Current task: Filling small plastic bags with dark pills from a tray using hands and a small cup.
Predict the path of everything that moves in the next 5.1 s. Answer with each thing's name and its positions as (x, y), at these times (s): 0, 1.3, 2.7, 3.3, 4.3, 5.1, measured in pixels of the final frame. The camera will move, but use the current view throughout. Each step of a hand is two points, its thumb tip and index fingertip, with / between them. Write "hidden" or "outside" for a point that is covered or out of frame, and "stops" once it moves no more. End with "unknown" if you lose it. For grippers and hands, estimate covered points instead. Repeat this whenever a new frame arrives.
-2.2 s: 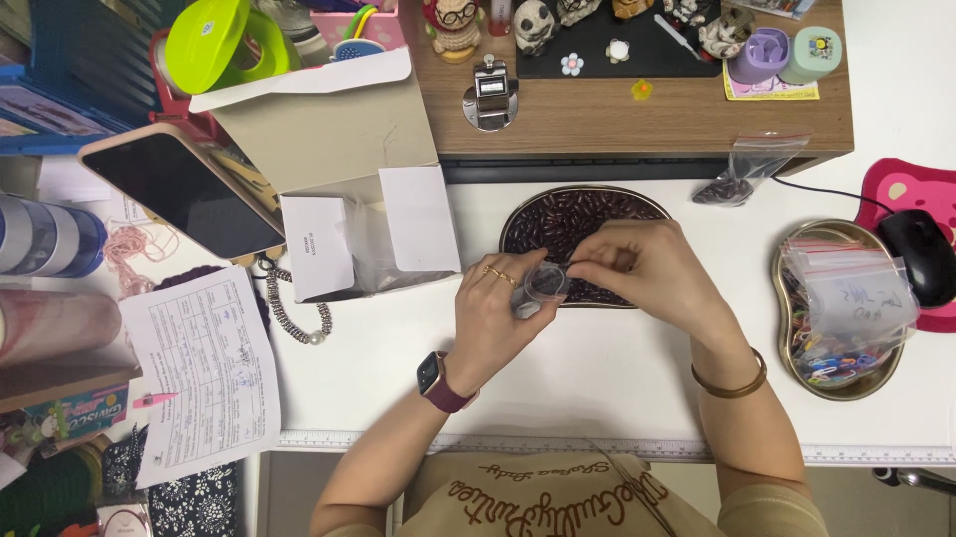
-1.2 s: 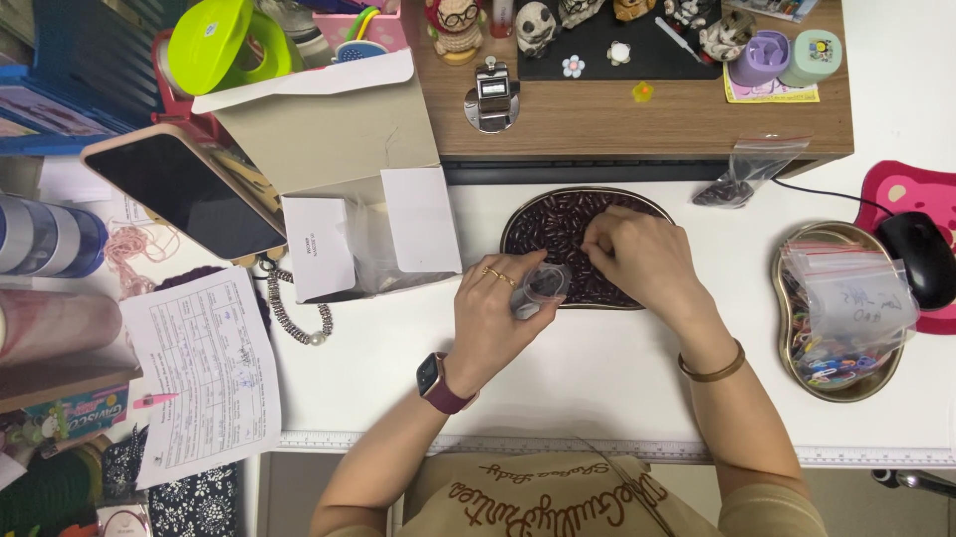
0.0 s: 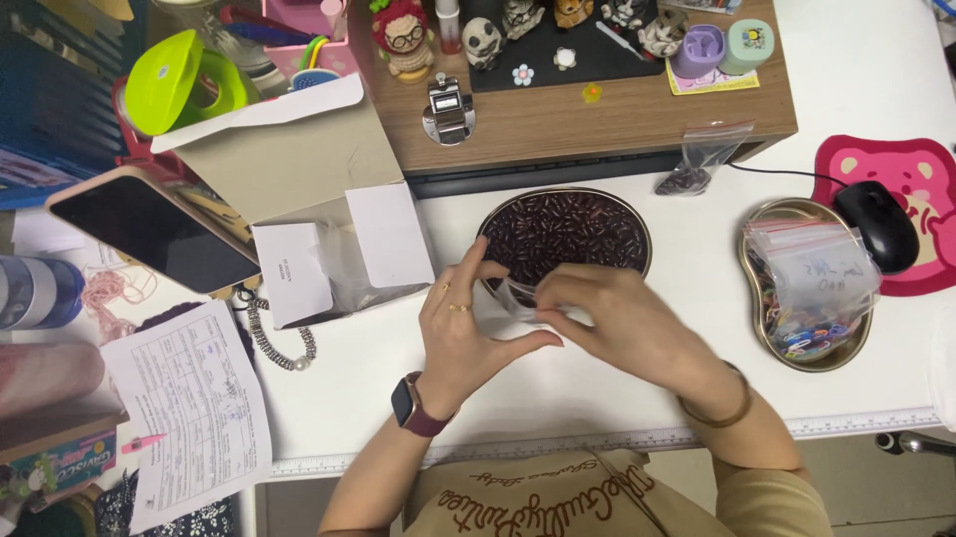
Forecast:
small clear zip bag: (512, 298) (707, 180) (717, 176) stops
small clear zip bag: hidden hidden (517, 263) (524, 285) (524, 273) (528, 292)
left hand: (563, 331)/(488, 238) (324, 262)/(319, 246) (280, 272)/(259, 264) (556, 307)/(521, 235) (563, 301)/(529, 222) (558, 301)/(536, 245)
right hand: (546, 318)/(546, 320) (724, 198)/(730, 167) (540, 256)/(528, 256) (522, 296)/(513, 284) (561, 257)/(542, 237) (553, 285)/(538, 296)

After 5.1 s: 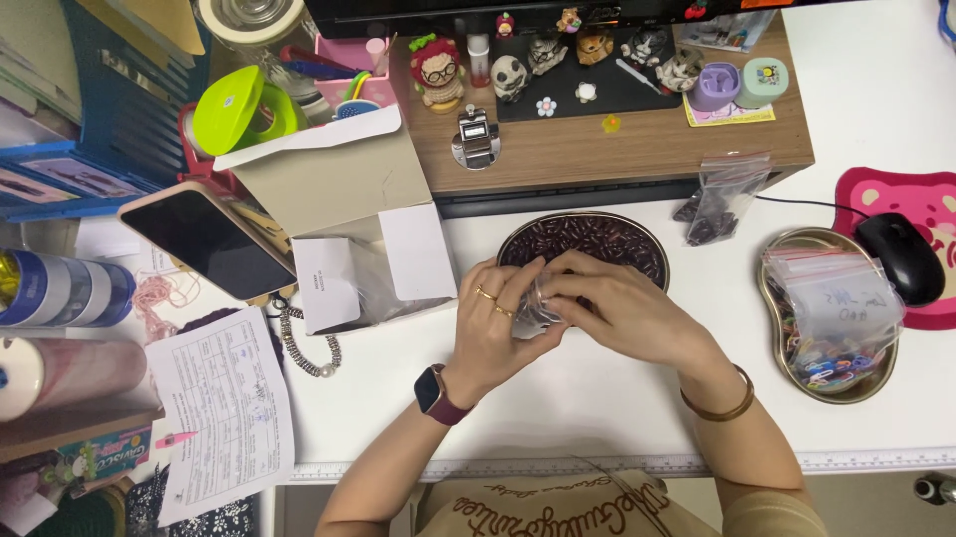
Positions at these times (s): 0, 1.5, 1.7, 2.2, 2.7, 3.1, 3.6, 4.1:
left hand: (564, 316)/(542, 261) (574, 325)/(541, 279) stops
right hand: (558, 299)/(545, 310) (606, 287)/(606, 273) (606, 277)/(607, 273) (589, 273)/(590, 267) (595, 289)/(591, 276) (587, 287)/(588, 280) (585, 281)/(584, 276) (587, 297)/(583, 284)

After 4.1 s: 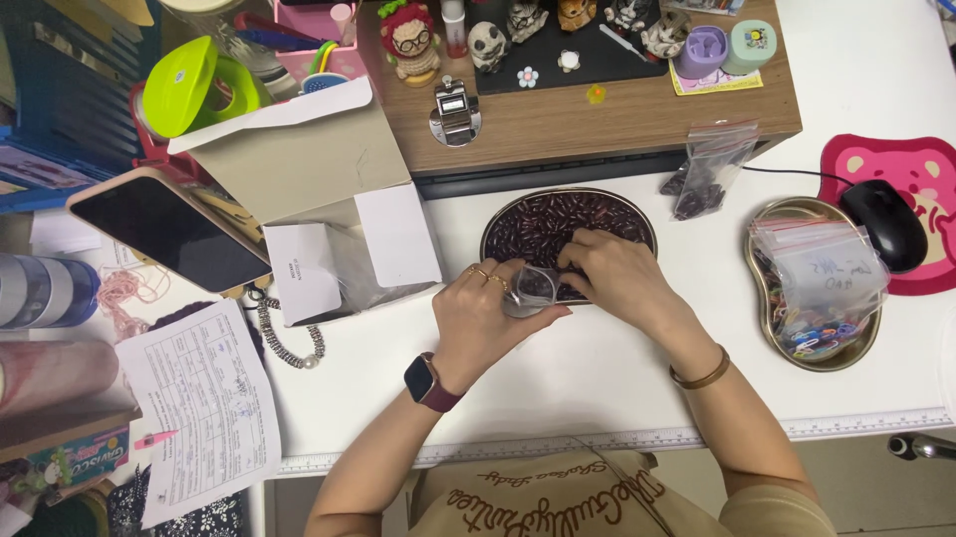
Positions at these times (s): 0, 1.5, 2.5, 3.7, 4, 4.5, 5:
small clear zip bag: (530, 292) (505, 287) (521, 288) stops
left hand: (562, 309)/(521, 267) (531, 300)/(501, 262) (543, 303)/(516, 258) stops
right hand: (572, 280)/(568, 266) (602, 284)/(600, 260) (569, 267)/(568, 261) (569, 265)/(568, 259) (555, 269)/(550, 262) (566, 260)/(564, 253) (561, 265)/(560, 259)

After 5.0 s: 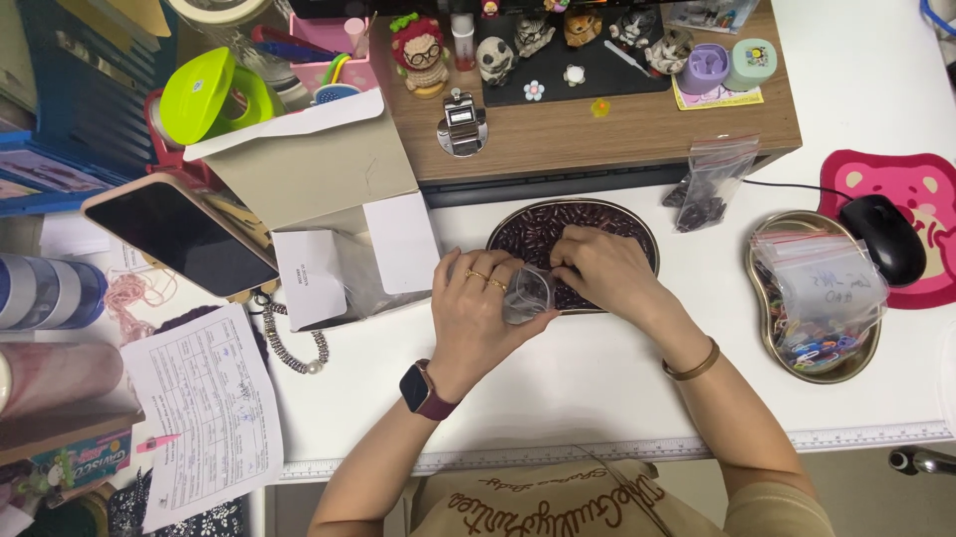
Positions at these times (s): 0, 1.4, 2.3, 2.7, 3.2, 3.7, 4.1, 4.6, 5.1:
right hand: (565, 273)/(564, 268) (575, 268)/(572, 256) (581, 272)/(580, 258) (578, 263)/(578, 258) (577, 273)/(577, 262) (573, 265)/(573, 251) (566, 269)/(565, 261) (591, 266)/(587, 253) (546, 276)/(539, 270)

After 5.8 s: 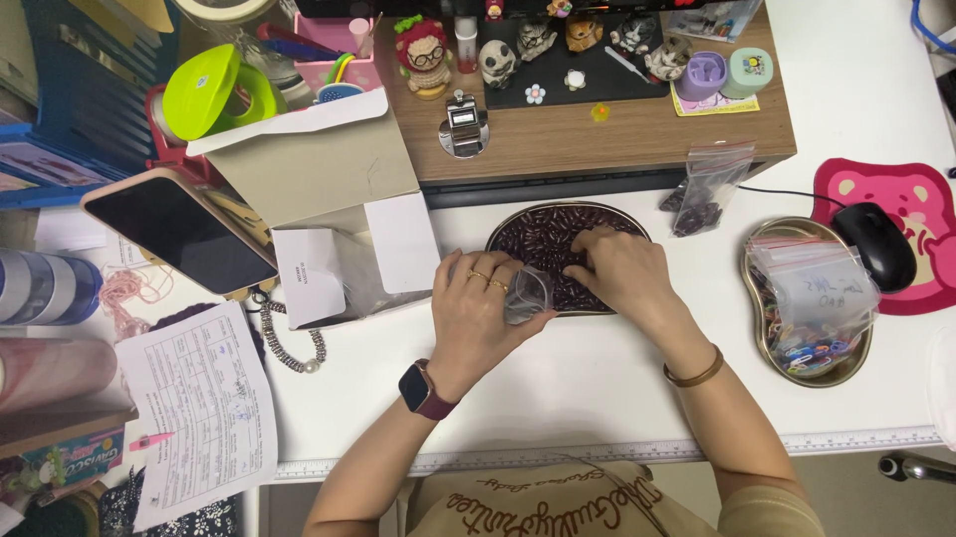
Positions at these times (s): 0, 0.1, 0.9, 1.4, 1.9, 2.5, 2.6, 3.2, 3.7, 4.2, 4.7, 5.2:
right hand: (583, 268)/(581, 252) (582, 265)/(577, 253) (577, 274)/(571, 264) (562, 273)/(561, 269) (585, 269)/(585, 263) (567, 270)/(562, 262) (576, 269)/(574, 256) (556, 281)/(551, 272) (571, 271)/(570, 264) (576, 260)/(571, 253) (571, 261)/(572, 253) (585, 267)/(585, 254)

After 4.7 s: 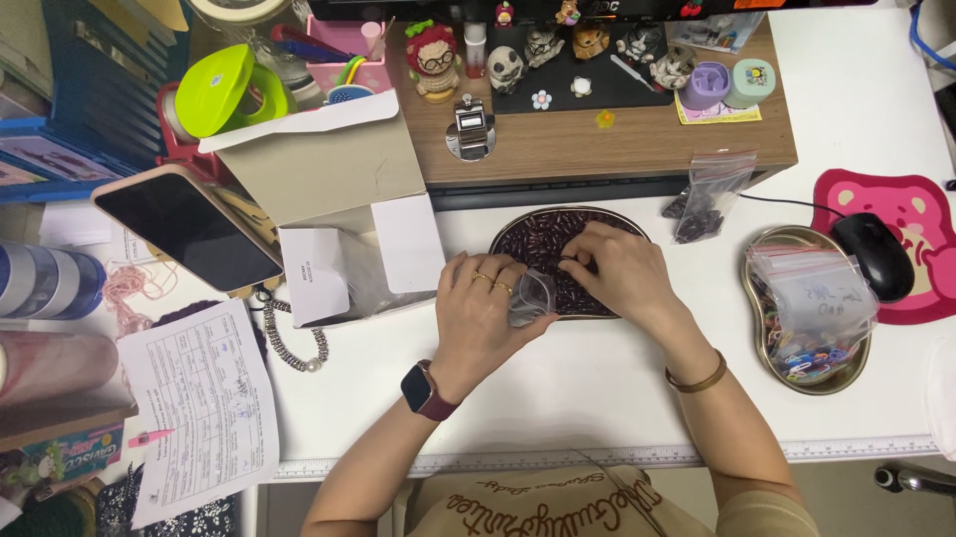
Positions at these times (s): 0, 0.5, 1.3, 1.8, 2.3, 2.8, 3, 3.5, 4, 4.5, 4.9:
right hand: (572, 265)/(573, 257) (586, 272)/(585, 259) (612, 268)/(616, 243) (568, 272)/(567, 264) (556, 272)/(557, 266) (610, 293)/(607, 283) (585, 283)/(582, 271) (602, 293)/(598, 274) (575, 275)/(571, 267) (585, 277)/(583, 270) (595, 282)/(592, 271)

